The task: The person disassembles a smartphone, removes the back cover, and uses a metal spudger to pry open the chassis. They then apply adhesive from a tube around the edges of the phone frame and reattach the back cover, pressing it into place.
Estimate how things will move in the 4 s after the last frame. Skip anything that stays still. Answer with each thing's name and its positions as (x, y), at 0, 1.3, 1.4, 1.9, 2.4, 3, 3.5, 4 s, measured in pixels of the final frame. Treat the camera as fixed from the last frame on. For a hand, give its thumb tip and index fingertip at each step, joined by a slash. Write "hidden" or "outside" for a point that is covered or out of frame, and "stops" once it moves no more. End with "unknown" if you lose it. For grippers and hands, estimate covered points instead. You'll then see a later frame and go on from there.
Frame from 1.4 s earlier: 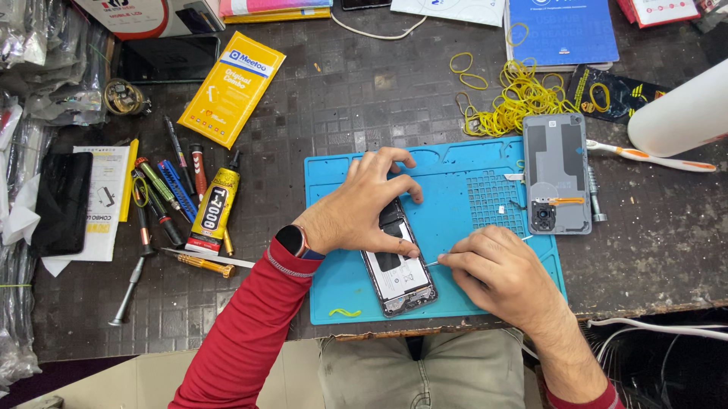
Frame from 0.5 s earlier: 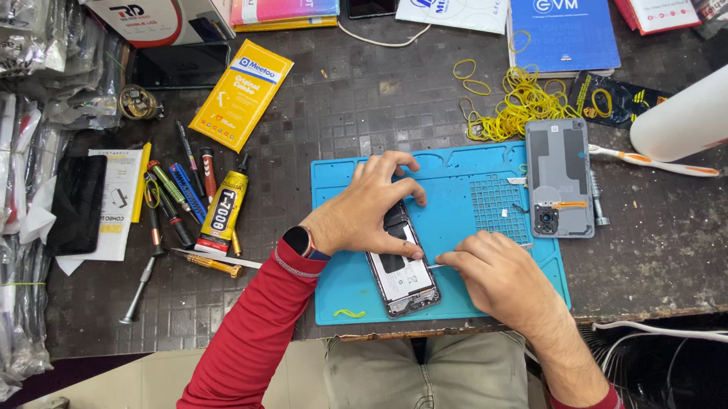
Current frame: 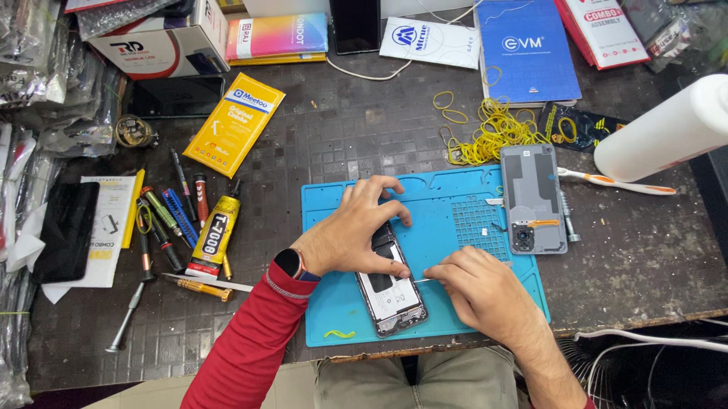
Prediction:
metal tweezers: (461, 273) (460, 267) (462, 266) (462, 265) (463, 266) (465, 266) (463, 262) (470, 257)
left hand: (406, 280)/(403, 225) (404, 280)/(400, 224) (405, 279)/(401, 225) (404, 279)/(401, 224) (404, 280)/(401, 225) (402, 280)/(401, 225) (406, 262)/(399, 230) (355, 186)/(385, 205)
right hand: (448, 288)/(433, 273) (444, 279)/(436, 267) (444, 276)/(435, 265) (446, 274)/(438, 264) (446, 274)/(439, 263) (446, 272)/(440, 261) (450, 269)/(448, 257) (459, 259)/(456, 249)

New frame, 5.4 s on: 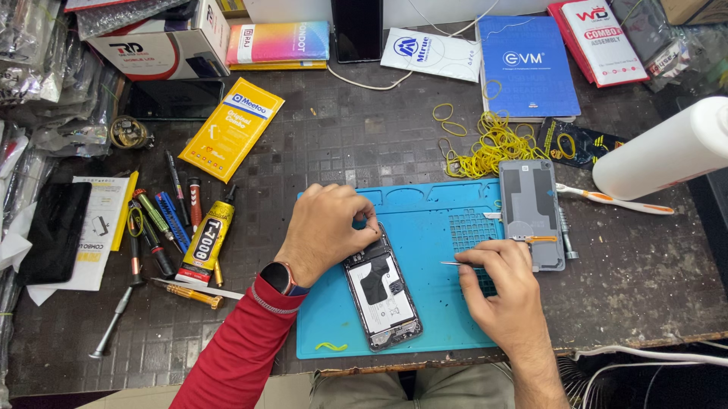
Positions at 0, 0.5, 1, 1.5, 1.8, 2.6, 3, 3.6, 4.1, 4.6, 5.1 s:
opened smartphone body: (380, 285) (380, 285) (380, 285) (378, 283) (409, 255) (405, 263) (401, 269) (396, 270) (398, 276) stops
metal tweezers: (478, 266) (477, 282) (475, 315) (441, 321) (455, 294) (512, 262) (508, 271) (547, 286) (526, 262) (511, 269) (504, 272)
left hand: (374, 227)/(365, 222) (359, 185)/(355, 183) (334, 169)/(330, 167) (337, 175)/(333, 171) (363, 192)/(358, 190) (399, 291)/(392, 233) (400, 301)/(381, 240) (399, 289)/(381, 242) (386, 259)/(378, 247) stops
right hand: (462, 268)/(462, 256) (476, 284)/(462, 258) (435, 304)/(463, 272) (379, 341)/(418, 271) (444, 298)/(434, 242) (507, 259)/(497, 239) (499, 270)/(494, 247) (576, 299)/(541, 261) (540, 257)/(513, 251) (508, 250)/(490, 262) (485, 255)/(480, 263)

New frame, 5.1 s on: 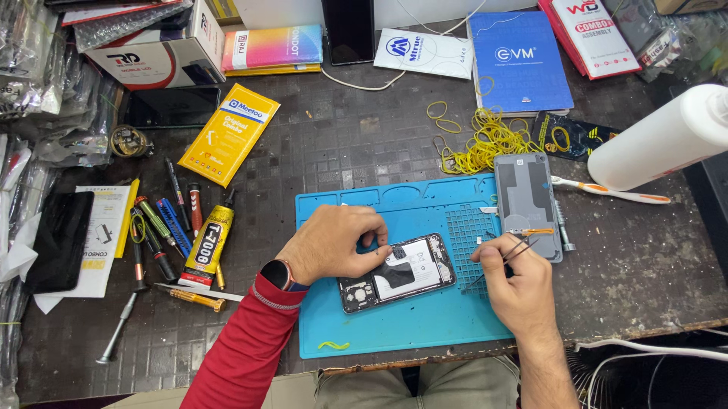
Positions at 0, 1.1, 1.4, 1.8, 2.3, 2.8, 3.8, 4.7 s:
metal tweezers: (503, 262) (518, 252) (540, 236) (542, 221) (553, 263) (530, 293) (513, 301) (550, 276)
left hand: (387, 253)/(375, 244) (389, 252)/(377, 243) (387, 248)/(377, 242) (391, 248)/(379, 242) (392, 246)/(381, 240) (392, 247)/(382, 240) (406, 270)/(413, 235) (399, 272)/(407, 242)
right hand: (483, 246)/(478, 255) (506, 248)/(506, 242) (546, 235)/(540, 230) (550, 243)/(537, 224) (508, 253)/(523, 243) (486, 281)/(501, 277) (477, 282)/(491, 283) (519, 272)/(509, 278)

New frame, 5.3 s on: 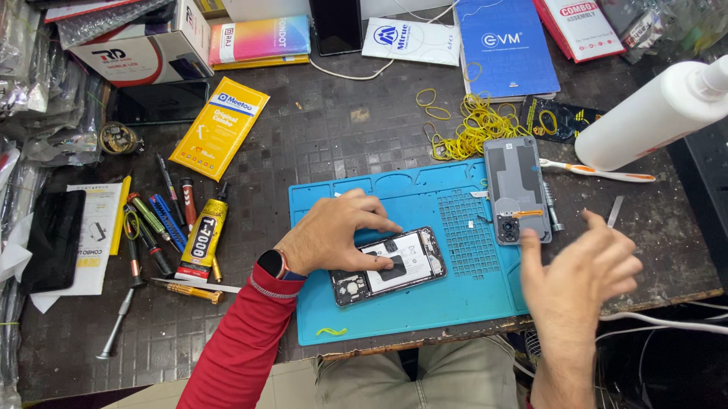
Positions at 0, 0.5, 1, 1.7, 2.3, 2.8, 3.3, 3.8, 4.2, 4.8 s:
grey phone back cover: (518, 191) (523, 189) (449, 214) (475, 202) (418, 263) (398, 267) stops
yellow T-7000 glue tube: (202, 239) (202, 239) (202, 239) (202, 239) (202, 239) (200, 240) (196, 199) (222, 152) (469, 224) (486, 276)
small black glue cap: (222, 190) (222, 190) (222, 190) (222, 190) hidden hidden hidden hidden (390, 227) (423, 247)
left hand: (390, 266)/(397, 234) (389, 248)/(392, 234) (370, 205)/(379, 207) (367, 201)/(375, 201) (292, 159)/(276, 146) (231, 189)/(210, 177) (199, 176)/(186, 152) (205, 159)/(219, 135) (392, 227)/(405, 234) (422, 250)/(431, 216)
right hand: (523, 237)/(592, 222) (500, 236)/(559, 211) (495, 233)/(494, 217) (523, 236)/(521, 214) (472, 253)/(481, 223) (467, 255)/(467, 249) (473, 253)/(476, 251) (468, 256)/(471, 250) (476, 281)/(501, 226) (509, 300)/(479, 257)

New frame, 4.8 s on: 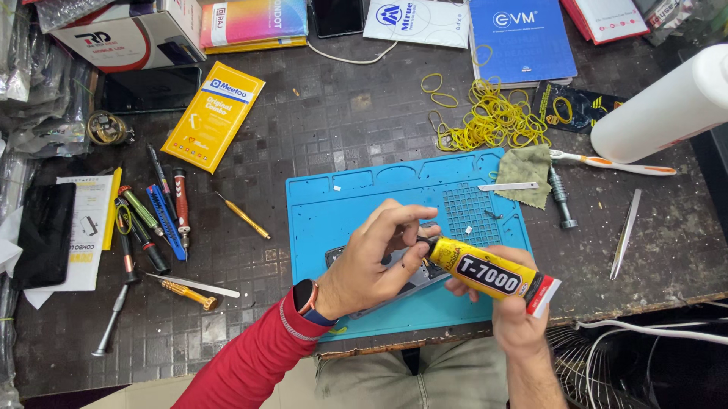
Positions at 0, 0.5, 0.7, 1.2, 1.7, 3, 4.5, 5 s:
grey phone back cover: (407, 278) (407, 278) (407, 278) (407, 278) (407, 278) (359, 268) (368, 270) (376, 268)
yellow T-7000 glue tube: (491, 274) (502, 269) (507, 271) (563, 258) (512, 241) (373, 255) (399, 246) (409, 246)
small black glue cap: (424, 243) (432, 254) (435, 256) (359, 206) (299, 166) stops
left hand: (424, 245)/(434, 210) (439, 268)/(453, 235) (440, 270)/(449, 243) (372, 194)/(378, 181) (310, 166)/(308, 156) (332, 296)/(360, 193) (349, 289)/(362, 193) (349, 289)/(362, 193)
right hand: (516, 299)/(484, 250) (538, 267)/(501, 252) (542, 262)/(502, 254) (602, 264)/(555, 238) (515, 237)/(494, 213) (383, 261)/(357, 237) (405, 249)/(388, 221) (416, 249)/(400, 220)

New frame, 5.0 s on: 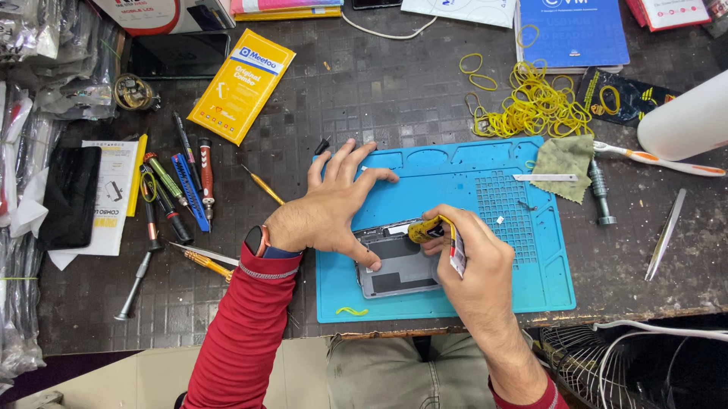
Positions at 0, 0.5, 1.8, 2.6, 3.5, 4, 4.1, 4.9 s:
yellow T-7000 glue tube: (441, 236) (461, 232) (517, 224) (523, 238) (527, 262) (529, 276) (528, 280) (528, 332)
right hand: (447, 239)/(433, 208) (469, 238)/(459, 203) (526, 222)/(517, 196) (535, 234)/(525, 209) (536, 271)/(530, 232) (538, 283)/(530, 246) (538, 288)/(531, 250) (533, 321)/(522, 306)

